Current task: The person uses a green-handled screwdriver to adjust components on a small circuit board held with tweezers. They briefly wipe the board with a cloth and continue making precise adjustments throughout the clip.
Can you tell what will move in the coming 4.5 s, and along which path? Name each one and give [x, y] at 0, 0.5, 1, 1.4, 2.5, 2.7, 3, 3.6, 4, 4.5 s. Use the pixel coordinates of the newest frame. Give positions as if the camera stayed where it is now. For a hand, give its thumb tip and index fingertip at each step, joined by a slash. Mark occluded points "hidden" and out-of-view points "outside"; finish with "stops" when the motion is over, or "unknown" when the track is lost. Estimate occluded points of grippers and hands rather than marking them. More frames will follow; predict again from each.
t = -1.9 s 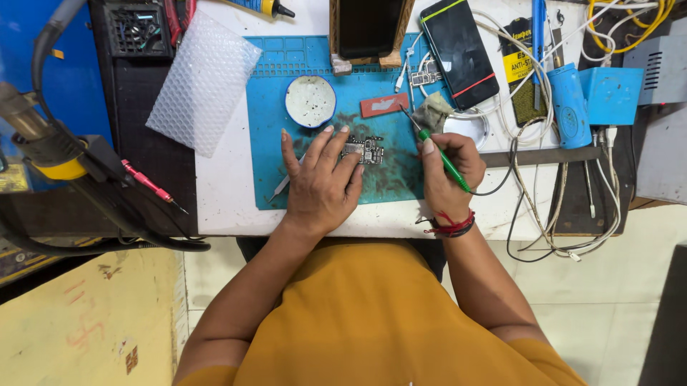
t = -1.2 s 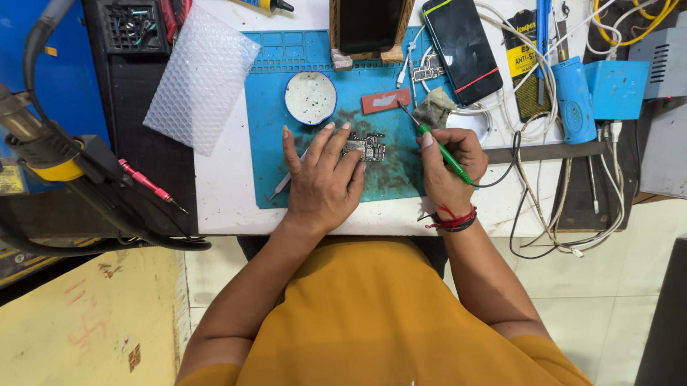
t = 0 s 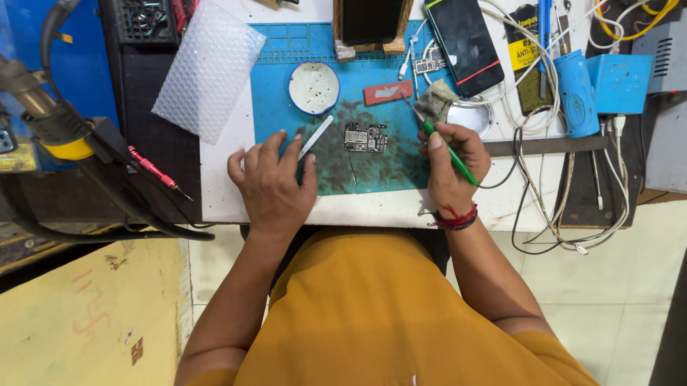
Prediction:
green-handled soldering iron (screwdriver-like tool): [440, 140] [453, 160] [440, 171] [429, 173] stops
metal tweezers: [312, 140] [291, 148] [299, 156] [313, 150] [332, 149] stops
left hand: [309, 158]/[296, 138] [306, 159]/[296, 149] [322, 163]/[314, 152] [345, 149]/[338, 146] [361, 146]/[349, 144] stops
right hand: [435, 137]/[439, 128] [471, 156]/[459, 155] [436, 163]/[438, 159] [417, 170]/[425, 164] [411, 171]/[420, 169] stops

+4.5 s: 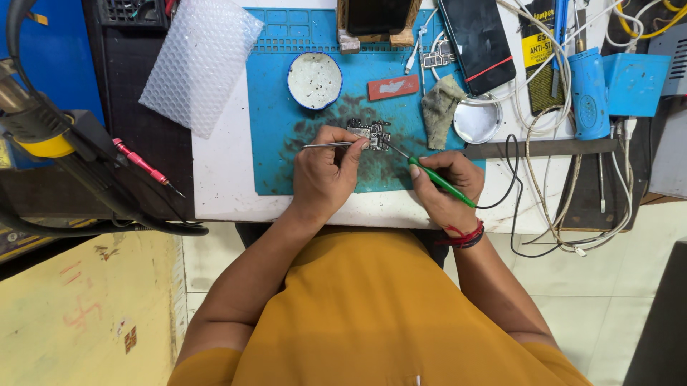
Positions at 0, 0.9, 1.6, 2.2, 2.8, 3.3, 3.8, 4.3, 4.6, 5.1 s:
green-handled soldering iron (screwdriver-like tool): [430, 174] [432, 176] [396, 159] [405, 158] [419, 160] [419, 172] stops
metal tweezers: [333, 145] [334, 143] [287, 174] [267, 121] [263, 120] [319, 146] [327, 149] stops
small circuit board: [369, 135] [369, 135] [357, 146] [364, 134] stops
left hand: [365, 141]/[350, 140] [365, 140]/[352, 140] [315, 166]/[310, 154] [294, 107]/[290, 98] [290, 105]/[288, 98] [352, 138]/[351, 130] [359, 141]/[357, 131] stops
right hand: [416, 168]/[424, 165] [418, 169]/[426, 167] [374, 161]/[380, 142] [380, 163]/[388, 142] [409, 170]/[415, 139] [409, 161]/[415, 157] stops

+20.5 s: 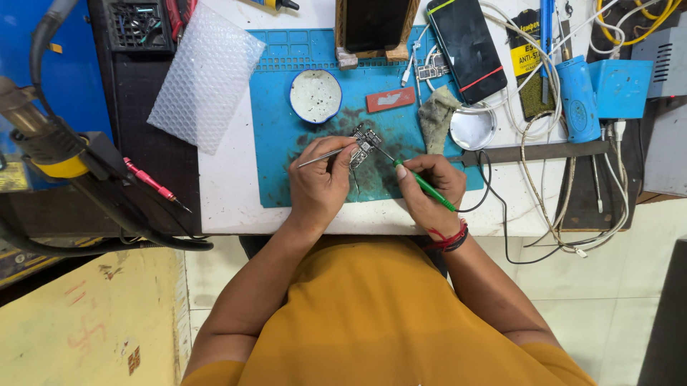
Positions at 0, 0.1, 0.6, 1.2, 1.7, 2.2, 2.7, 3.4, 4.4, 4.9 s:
green-handled soldering iron (screwdriver-like tool): [415, 177] [415, 174] [414, 175] [413, 176] [427, 177] [367, 179] [390, 184] [391, 156] [417, 188] [417, 189]
metal tweezers: [325, 155] [325, 155] [327, 154] [326, 156] [318, 156] [289, 219] [297, 201] [315, 168] [324, 169] [325, 170]
small circuit board: [364, 144] [364, 144] [364, 144] [364, 144] [364, 144] [349, 184] [359, 164] [358, 148] stops
left hand: [354, 145]/[350, 140] [354, 146]/[351, 139] [354, 146]/[351, 139] [354, 147]/[351, 140] [351, 147]/[346, 139] [318, 202]/[311, 197] [326, 189]/[322, 176] [345, 156]/[341, 149] [352, 159]/[347, 157] [353, 159]/[348, 157]
right hand: [404, 168]/[408, 165] [403, 168]/[408, 164] [403, 168]/[408, 163] [401, 167]/[407, 163] [414, 167]/[413, 156] [369, 195]/[353, 170] [370, 184]/[381, 163] [371, 170]/[376, 147] [405, 183]/[413, 182] [405, 182]/[412, 181]

